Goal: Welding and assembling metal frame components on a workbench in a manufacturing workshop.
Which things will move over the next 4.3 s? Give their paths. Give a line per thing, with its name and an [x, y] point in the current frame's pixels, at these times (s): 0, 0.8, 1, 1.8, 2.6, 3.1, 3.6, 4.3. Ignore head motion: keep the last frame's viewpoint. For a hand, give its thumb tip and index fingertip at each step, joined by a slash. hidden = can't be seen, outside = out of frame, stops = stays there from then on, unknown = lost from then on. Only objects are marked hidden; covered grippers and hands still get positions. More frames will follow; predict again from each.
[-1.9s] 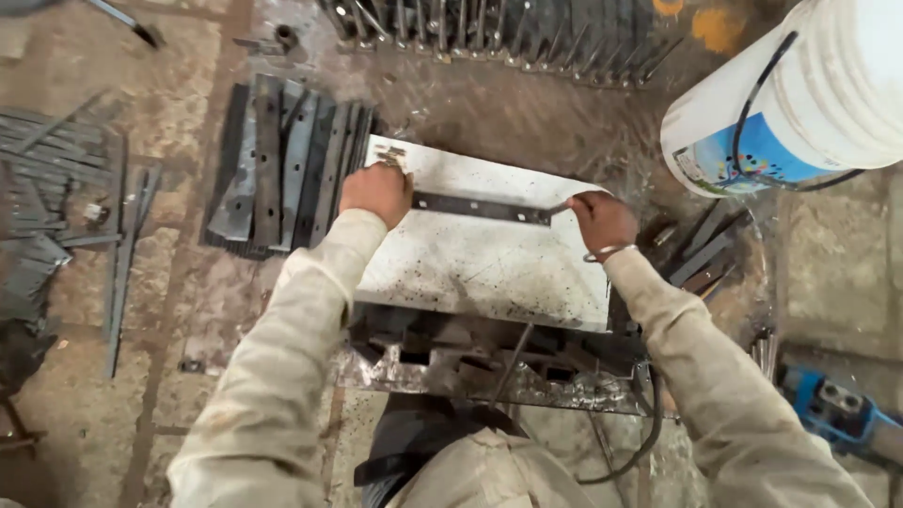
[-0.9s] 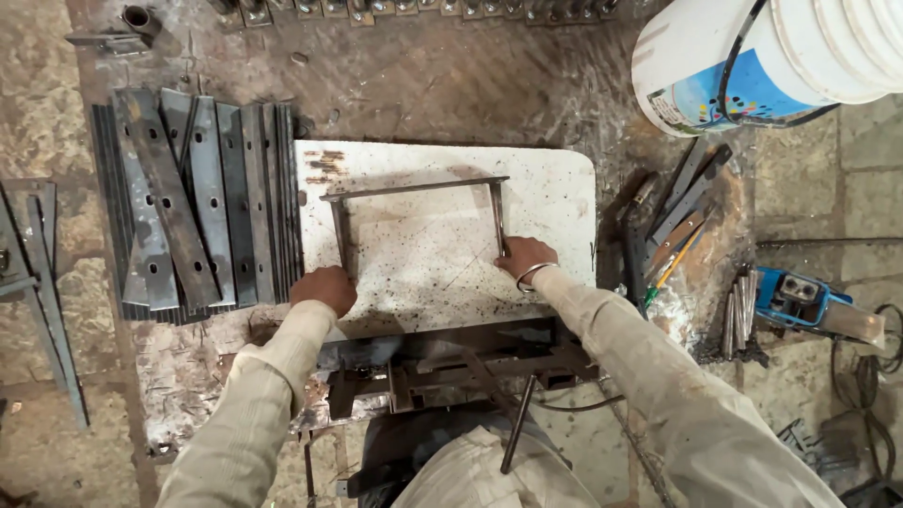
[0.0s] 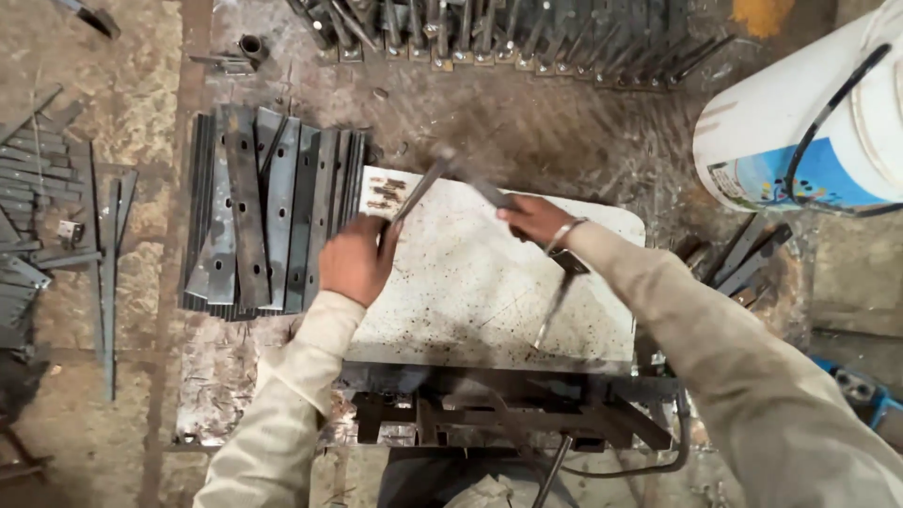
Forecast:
U-shaped metal frame with two rods: [501, 200] [576, 184] [574, 191] [467, 214] [473, 201] [482, 187] [468, 307] outside
left hand: [395, 229]/[380, 232] [342, 243]/[328, 228] [343, 249]/[329, 234] [400, 285]/[385, 285] [397, 289]/[380, 287] [398, 274]/[385, 272] [377, 250]/[358, 263] [303, 325]/[301, 324]
right hand: [498, 215]/[507, 216] [569, 185]/[576, 191] [567, 178]/[567, 182] [467, 216]/[475, 205] [547, 282]/[569, 274] [547, 268]/[559, 259] [557, 260]/[576, 259] outside

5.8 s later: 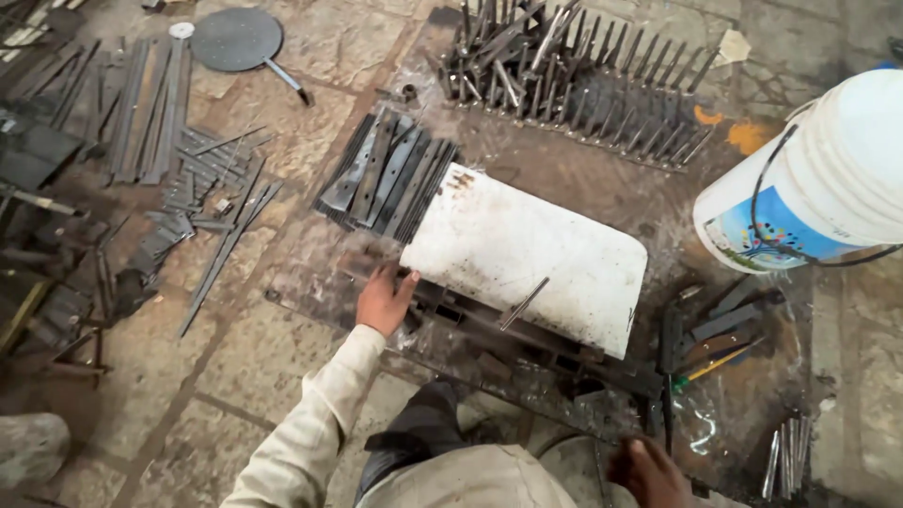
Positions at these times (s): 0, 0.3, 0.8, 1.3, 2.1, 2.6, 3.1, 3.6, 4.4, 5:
flat steel bar with holes: [374, 167] [374, 167] [374, 167] [419, 140] [496, 238] [639, 418] [610, 348] [530, 388] [535, 404] [543, 402]
left hand: [415, 272]/[396, 265] [402, 276]/[391, 275] [393, 223]/[377, 222] [404, 189]/[393, 180] [438, 267]/[429, 253] [537, 399]/[521, 373] [509, 304]/[509, 297] [469, 353]/[468, 350] [476, 377]/[477, 381] [477, 375]/[478, 383]
right hand: [644, 438]/[629, 434] [578, 416]/[577, 412] [578, 387]/[577, 375] [543, 393]/[554, 380] [573, 354]/[583, 342] [735, 439]/[727, 432] [711, 407]/[704, 399] [592, 436]/[593, 435] [597, 451]/[594, 451] [599, 443]/[605, 446]

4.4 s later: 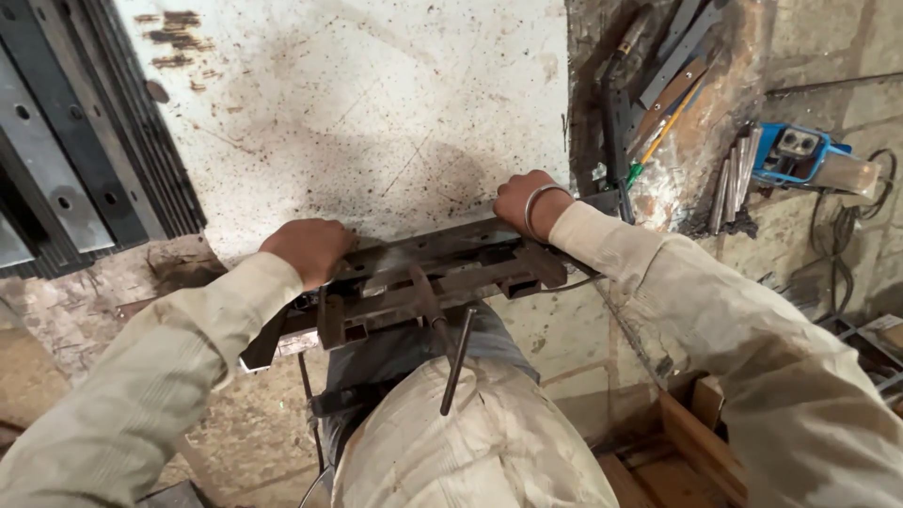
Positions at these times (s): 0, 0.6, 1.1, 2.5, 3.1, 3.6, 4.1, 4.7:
flat steel bar with holes: [423, 247] [430, 243] [428, 232] [422, 230] [418, 226] [427, 222] [427, 219] [408, 208]
T-handle clamp screw: [457, 360] [457, 360] [457, 360] [457, 360] [457, 360] [418, 357] [393, 391] [337, 362]
left hand: [335, 257]/[341, 252] [334, 258]/[343, 256] [357, 227]/[365, 215] [408, 226]/[410, 223] [404, 224]/[407, 220] [403, 219]/[406, 214] [406, 219]/[406, 210] [394, 212]/[395, 202]
right hand: [515, 215]/[511, 214] [514, 212]/[520, 205] [487, 344]/[489, 329] [387, 269]/[411, 249] [383, 265]/[410, 253] [464, 341]/[442, 315] [381, 459]/[372, 410] [367, 336]/[411, 294]

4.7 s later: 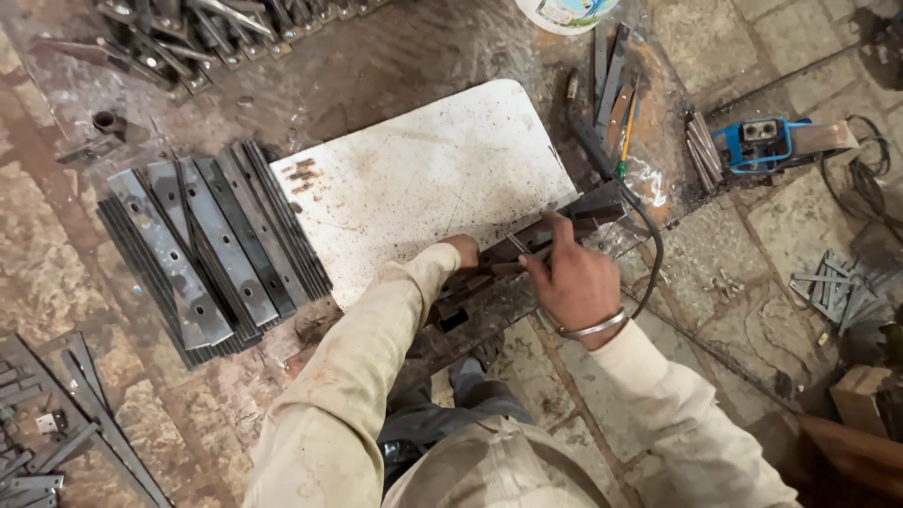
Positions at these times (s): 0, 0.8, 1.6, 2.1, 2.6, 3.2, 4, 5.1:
T-handle clamp screw: [525, 250] [553, 255] [575, 198] [512, 205] hidden hidden hidden hidden
bunch of short steel rods: [703, 150] [703, 150] [703, 150] [703, 150] [703, 150] [703, 150] [703, 150] [739, 110]
left hand: [475, 266]/[471, 261] [455, 266]/[452, 262] [508, 192]/[498, 190] [575, 206]/[540, 220] [625, 150]/[587, 145] [533, 222]/[494, 204] [420, 230]/[391, 224] [607, 191]/[572, 189]
right hand: [527, 256]/[546, 214] [568, 293]/[559, 274] [599, 249]/[612, 211] [650, 272]/[647, 230] [632, 233]/[632, 199] [632, 204]/[641, 161] [658, 172]/[674, 140] [730, 142]/[754, 132]

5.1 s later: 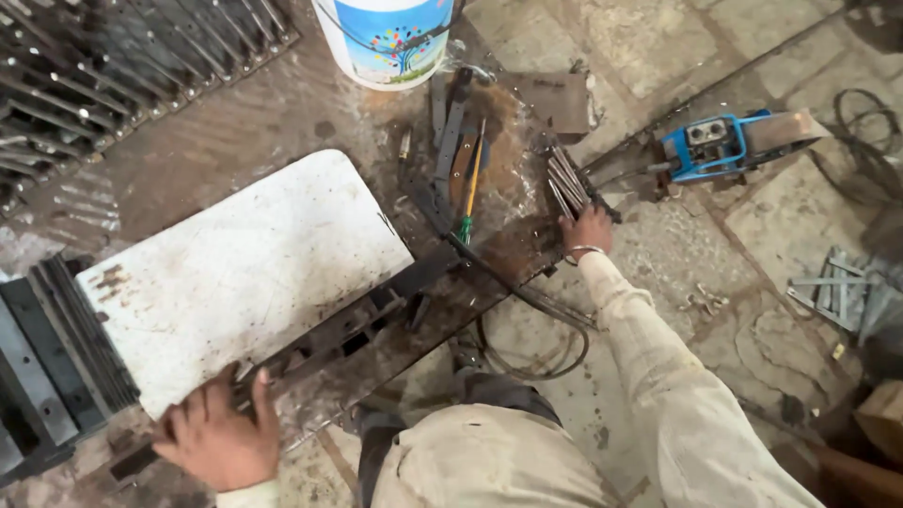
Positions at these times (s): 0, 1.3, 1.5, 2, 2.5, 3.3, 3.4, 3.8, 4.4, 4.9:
bunch of short steel rods: [569, 183] [504, 234] [505, 232] [473, 224] stops
single short steel rod: hidden hidden hidden [298, 360] [277, 377] [306, 348] [303, 351] [302, 340] stops
short angular metal block: [418, 310] [418, 310] [418, 310] hidden hidden hidden hidden [382, 328] [332, 313] [332, 300]
left hand: [267, 373]/[230, 375] [231, 379]/[210, 383] [243, 377]/[203, 385] [278, 388]/[249, 372] [300, 362]/[279, 343] [314, 352]/[298, 351] [311, 356]/[298, 343] [318, 340]/[293, 327] [328, 350]/[298, 328] [326, 346]/[296, 327]
right hand: [558, 221]/[585, 206] [501, 275]/[511, 260] [508, 274]/[519, 260] [302, 368]/[296, 347] [283, 382]/[275, 357] [393, 350]/[370, 333] [398, 350]/[370, 332] [377, 351]/[361, 332] [308, 365]/[286, 324] [309, 350]/[298, 328]

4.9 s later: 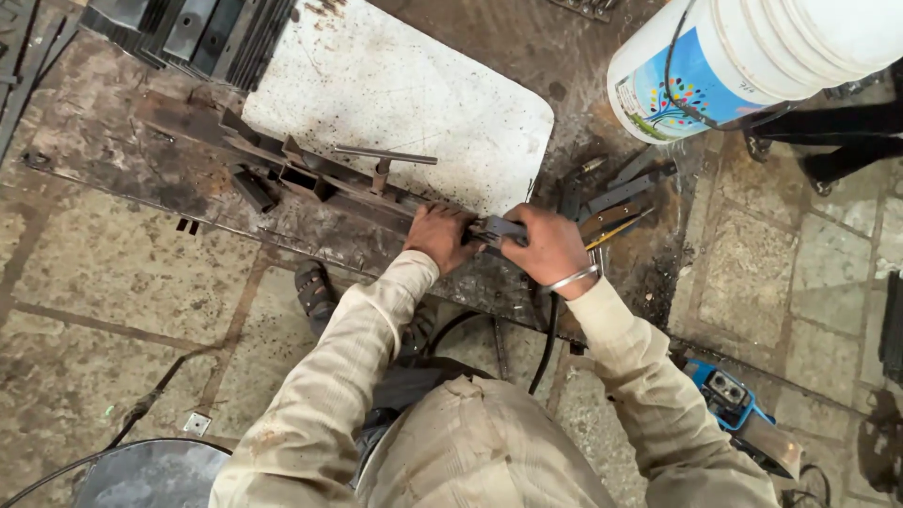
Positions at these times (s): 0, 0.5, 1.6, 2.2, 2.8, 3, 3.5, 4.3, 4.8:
black welding torch: [570, 195] [570, 195] [570, 195] [598, 229] [605, 351] [562, 372] [528, 336] [524, 326] [522, 325]
left hand: [482, 249]/[473, 218] [481, 248]/[469, 220] [488, 263]/[487, 213] [493, 261]/[494, 216] [489, 269]/[485, 242] [498, 265]/[489, 244] [510, 267]/[499, 248] [510, 269]/[500, 250] [514, 265]/[517, 246]
right hand: [504, 239]/[511, 221] [513, 230]/[507, 213] [531, 244]/[551, 216] [576, 248]/[616, 243] [591, 366]/[617, 356] [560, 395]/[582, 377] [534, 354]/[538, 356] [530, 339]/[533, 351] [527, 335]/[530, 345]

